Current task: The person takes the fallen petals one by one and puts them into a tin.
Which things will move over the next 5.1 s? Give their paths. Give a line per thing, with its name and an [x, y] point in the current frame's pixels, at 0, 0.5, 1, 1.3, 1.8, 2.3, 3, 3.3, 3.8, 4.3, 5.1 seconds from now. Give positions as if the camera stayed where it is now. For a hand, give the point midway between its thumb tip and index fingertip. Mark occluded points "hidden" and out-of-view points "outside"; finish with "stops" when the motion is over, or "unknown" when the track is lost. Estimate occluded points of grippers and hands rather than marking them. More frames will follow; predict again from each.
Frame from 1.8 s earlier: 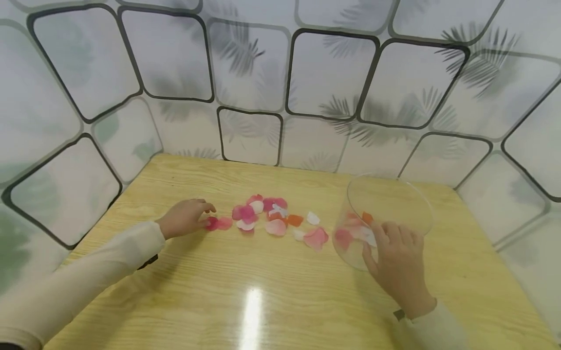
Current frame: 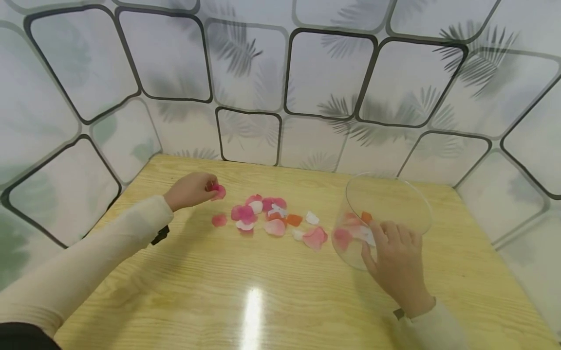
magenta petal: [218, 192] [315, 180] [377, 209] hidden hidden hidden hidden hidden hidden hidden hidden
salmon pink petal: [219, 221] [219, 221] [219, 221] [219, 221] [219, 221] [219, 221] [222, 219] [223, 218] [223, 214] [268, 192] [378, 210]
left hand: [218, 194] [309, 181] [371, 206] [377, 214] [352, 185] [262, 209] [225, 218] [224, 217] [226, 212] [276, 191] [375, 213]

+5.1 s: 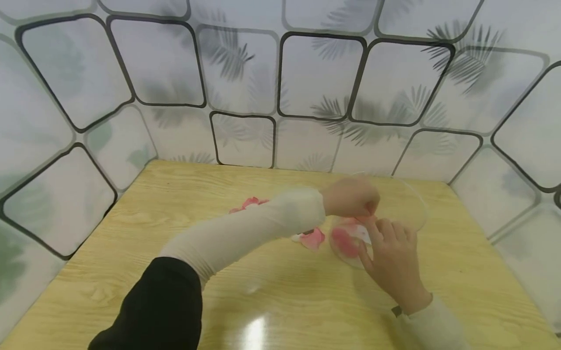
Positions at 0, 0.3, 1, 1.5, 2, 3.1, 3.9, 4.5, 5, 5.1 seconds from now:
rose pink petal: [235, 211] [235, 211] hidden hidden [233, 216] [224, 213] [229, 201] [293, 177] [365, 195] [372, 200]
left hand: [368, 211] [372, 215] [315, 198] [241, 227] [233, 217] [227, 209] [231, 200] [293, 176] [365, 191] [371, 195]

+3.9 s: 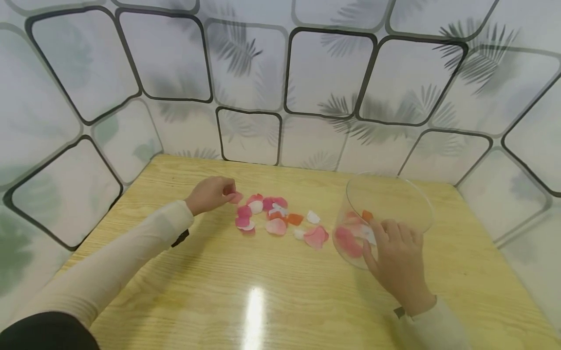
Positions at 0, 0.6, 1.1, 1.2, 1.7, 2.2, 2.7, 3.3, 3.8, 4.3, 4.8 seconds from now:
rose pink petal: [234, 197] [300, 175] [373, 195] [379, 200] hidden hidden hidden hidden hidden hidden hidden
left hand: [236, 197] [299, 174] [372, 191] [378, 195] [392, 210] [367, 191] [274, 209] [240, 223] [245, 223] stops

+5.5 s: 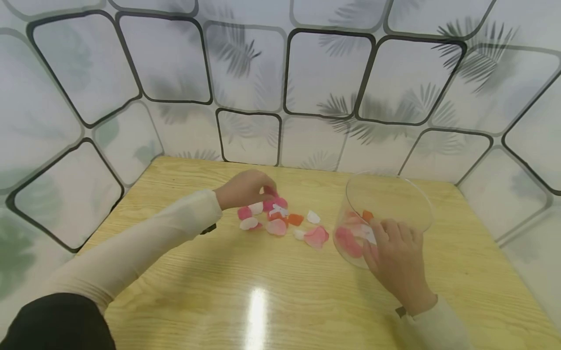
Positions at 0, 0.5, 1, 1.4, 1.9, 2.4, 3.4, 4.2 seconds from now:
deep pink petal: [269, 195] [349, 185] [380, 206] hidden hidden hidden hidden hidden
left hand: [276, 201] [351, 192] [379, 206] [390, 204] [359, 186] [286, 210] [251, 225] [248, 218]

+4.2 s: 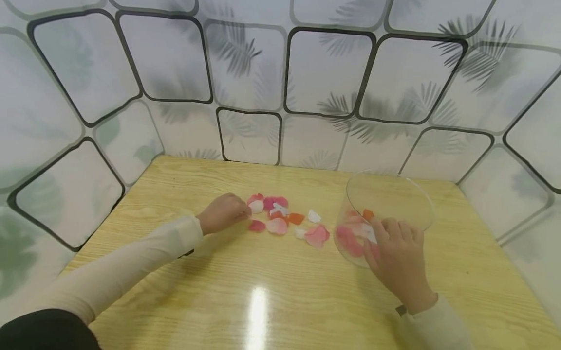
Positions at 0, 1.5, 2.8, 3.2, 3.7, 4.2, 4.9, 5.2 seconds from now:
pinkish white petal: [247, 214] [368, 191] hidden hidden hidden hidden hidden hidden
left hand: [248, 217] [376, 194] [359, 184] [321, 216] [314, 235] [317, 234] [316, 226] [314, 225]

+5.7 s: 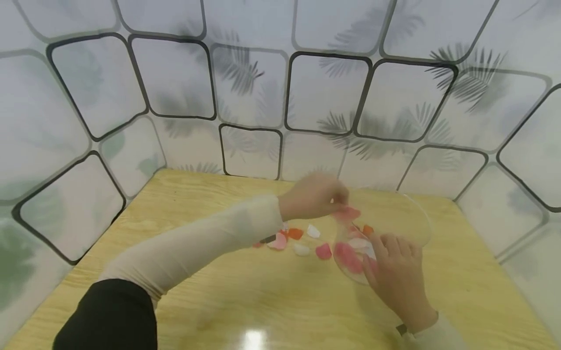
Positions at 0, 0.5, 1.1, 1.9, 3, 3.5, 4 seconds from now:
large light pink petal: [346, 214] [384, 212] [382, 226] [356, 259] stops
dark pink petal: [258, 245] [258, 245] [258, 245] [258, 245] [258, 245] [256, 235] [267, 209]
left hand: [344, 212] [383, 209] [386, 218] [348, 197] [257, 242] [255, 237] [276, 212]

